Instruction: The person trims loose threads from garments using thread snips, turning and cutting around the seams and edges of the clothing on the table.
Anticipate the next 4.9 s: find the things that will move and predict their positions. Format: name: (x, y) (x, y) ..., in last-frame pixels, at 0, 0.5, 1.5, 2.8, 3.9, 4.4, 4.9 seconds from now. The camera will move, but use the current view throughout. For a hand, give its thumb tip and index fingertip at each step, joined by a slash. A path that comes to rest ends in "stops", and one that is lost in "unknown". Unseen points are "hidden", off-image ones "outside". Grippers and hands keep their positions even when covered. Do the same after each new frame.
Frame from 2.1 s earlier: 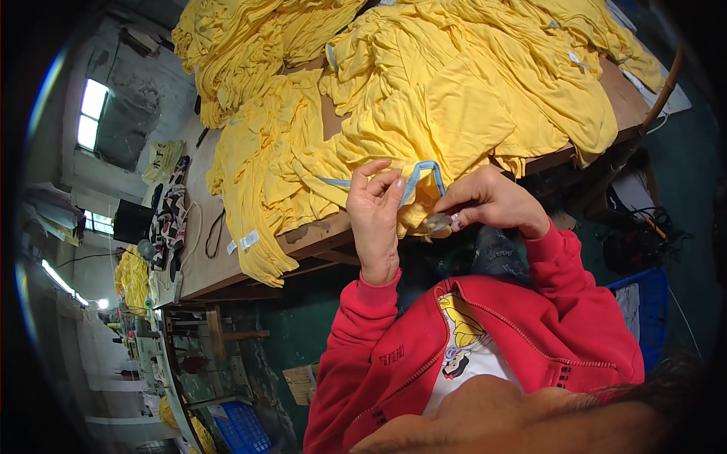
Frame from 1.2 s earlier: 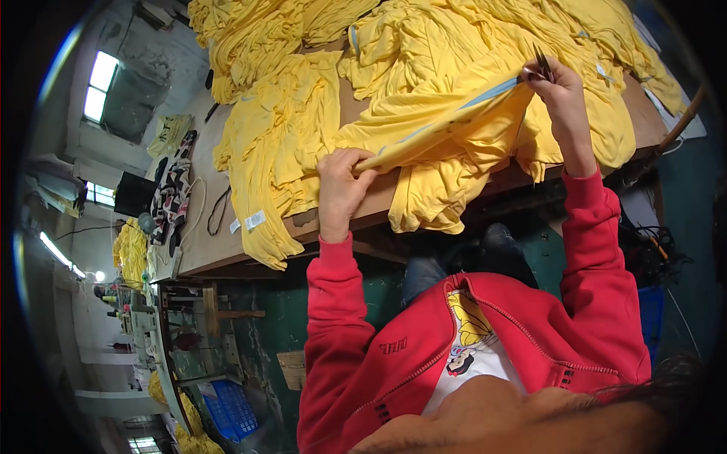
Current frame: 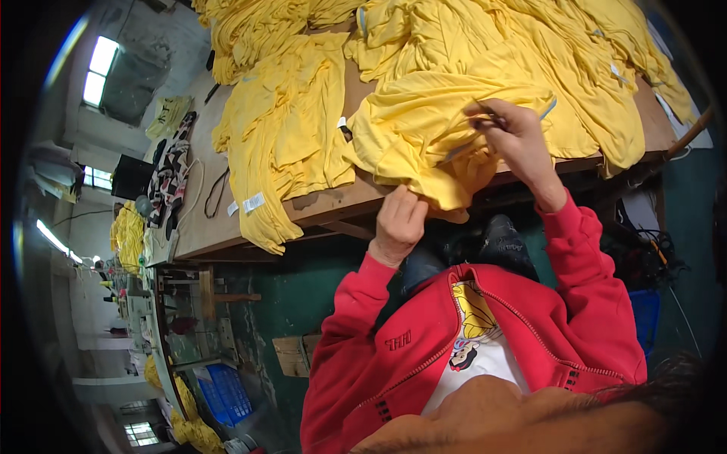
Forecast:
metal thread snips: (491, 115) (424, 183) (465, 172) (406, 206) (409, 188) (414, 196) (428, 184)
left hand: (418, 205)/(420, 199) (418, 207)/(420, 201) (359, 182)/(355, 177) (384, 195)/(368, 181) (400, 195)/(381, 177) stops
right hand: (483, 125)/(469, 110) (413, 200)/(418, 180) (452, 184)/(450, 166) (424, 209)/(405, 192) (427, 193)/(417, 174) (429, 204)/(417, 188) (422, 190)/(414, 176)

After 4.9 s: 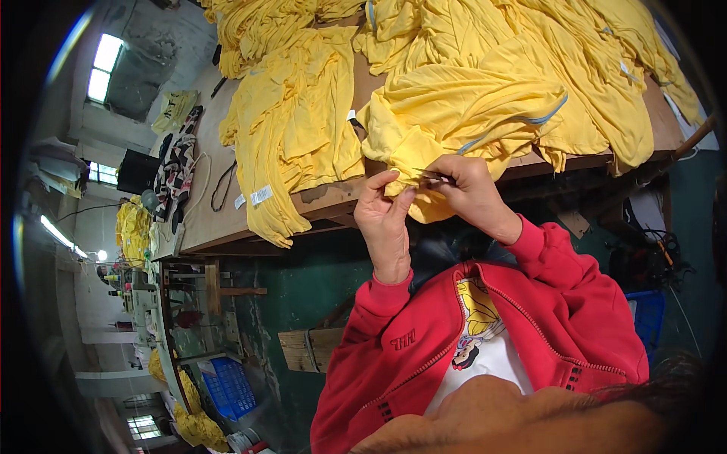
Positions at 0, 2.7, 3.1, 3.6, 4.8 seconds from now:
metal thread snips: (438, 178) (446, 149) (440, 159) (429, 178) (451, 177)
left hand: (412, 189)/(394, 172) (404, 181)/(403, 172) (387, 178)/(390, 172) (399, 183)/(395, 173) (403, 186)/(394, 180)
right hand: (433, 184)/(425, 170) (434, 156)/(433, 149) (448, 171)/(447, 146) (443, 185)/(439, 163) (435, 180)/(429, 178)

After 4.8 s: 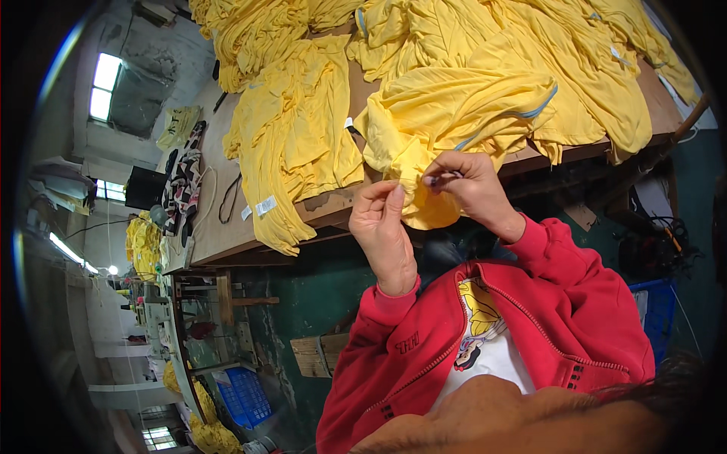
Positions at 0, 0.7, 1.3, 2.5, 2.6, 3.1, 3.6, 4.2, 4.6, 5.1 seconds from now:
yellow T-shirt with blue collar trim: (446, 119) (434, 130) (399, 111) (434, 71) (429, 79) (428, 103) (428, 106) stops
metal thread snips: (445, 177) (527, 117) hidden (445, 107) (445, 127) (470, 162) (443, 156) (434, 169) (416, 175) (441, 176)
left hand: (399, 189)/(390, 183) (346, 188)/(310, 176) (222, 209)/(204, 193) (408, 130)/(404, 121) (417, 143)/(411, 131) (368, 181)/(360, 171) (377, 194)/(374, 177) (391, 187)/(373, 189) (400, 187)/(380, 187) (381, 187)/(373, 182)
right hand: (430, 181)/(424, 179) (527, 113)/(521, 76) outside (442, 102)/(433, 82) (444, 120)/(442, 104) (462, 160)/(456, 149) (419, 170)/(418, 172) (419, 179)/(416, 156) (424, 176)/(412, 162) (423, 194)/(426, 164)

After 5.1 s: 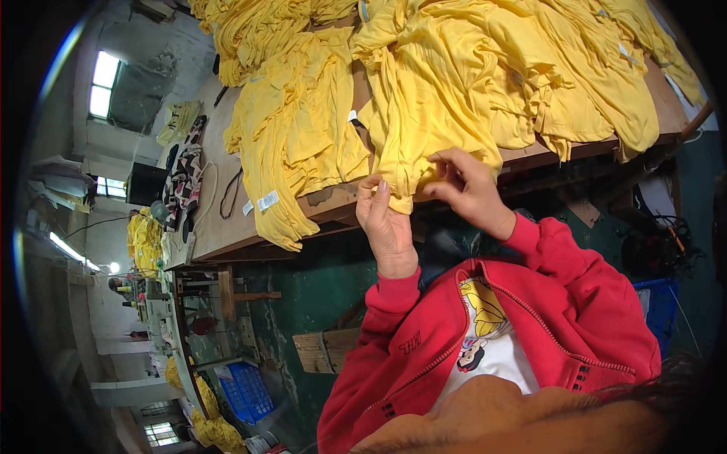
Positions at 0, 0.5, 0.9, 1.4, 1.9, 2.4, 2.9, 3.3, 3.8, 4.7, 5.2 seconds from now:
metal thread snips: (448, 171) (435, 182) (432, 184) (426, 190) (437, 188) (433, 186) (432, 187) (449, 186) (465, 168) (448, 189) (448, 179)
left hand: (386, 182)/(378, 177) (393, 188)/(381, 182) (400, 188)/(387, 180) (401, 187)/(391, 178) (408, 187)/(401, 178) unknown
right hand: (429, 190)/(433, 158) (444, 195)/(440, 168) (451, 191)/(439, 166) (448, 197)/(437, 172) (454, 192)/(443, 171) (454, 194)/(443, 169) (455, 192)/(443, 169) (458, 188)/(452, 165) (446, 181)/(448, 187) (441, 186)/(439, 185) (462, 191)/(450, 168)

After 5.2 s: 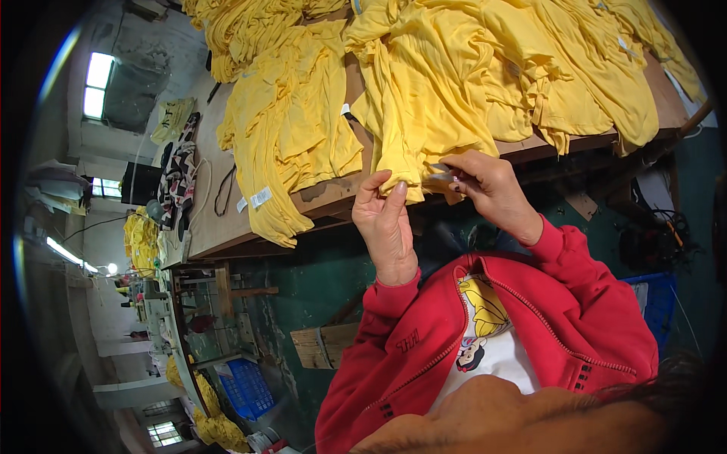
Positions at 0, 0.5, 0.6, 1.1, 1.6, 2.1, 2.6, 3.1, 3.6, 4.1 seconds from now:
yellow T-shirt with blue collar trim: (428, 95) (431, 95) (431, 95) (418, 109) (419, 107) (415, 98) (417, 98) (417, 99) (420, 102) (425, 104)
metal thread snips: (444, 173) (427, 180) (442, 170) (457, 168) (397, 173) (403, 202) (410, 170) (423, 183) (433, 159) (424, 164)
left hand: (403, 187)/(385, 172) (412, 186)/(396, 170) (406, 185)/(390, 168) (327, 182)/(319, 176) (330, 180)/(332, 177) (385, 184)/(357, 171) (384, 185)/(358, 170) (377, 185)/(366, 171) (370, 181)/(364, 174) (387, 180)/(378, 167)
right hand: (459, 185)/(446, 161) (450, 185)/(437, 169) (449, 181)/(440, 161) (450, 167)/(447, 150) (392, 173)/(383, 158) (407, 186)/(397, 178) (405, 172)/(396, 168) (415, 189)/(412, 177) (412, 167)/(408, 171) (406, 178)/(394, 173)

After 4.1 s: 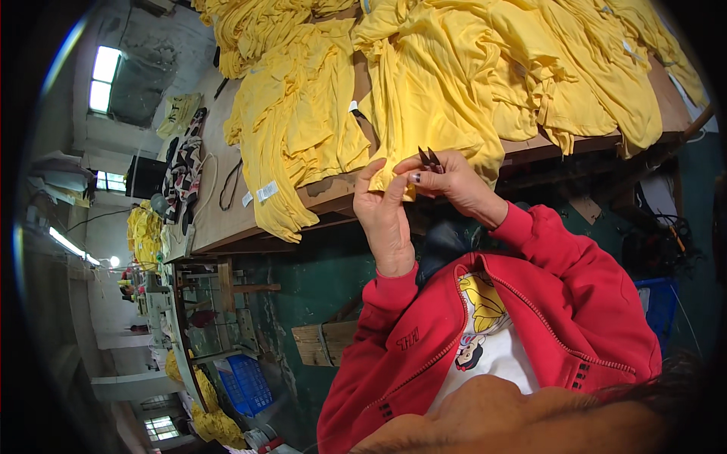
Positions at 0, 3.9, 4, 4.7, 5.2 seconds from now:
metal thread snips: (431, 161) (492, 184) (502, 182) (484, 188) (491, 183)
left hand: (393, 175)/(385, 163) (460, 170)/(455, 163) (462, 175)/(457, 167) (454, 187)/(445, 180) (445, 182)/(437, 174)
right hand: (412, 174)/(400, 169) (480, 194)/(483, 173) (482, 191)/(481, 169) (495, 200)/(491, 176) (501, 191)/(497, 169)

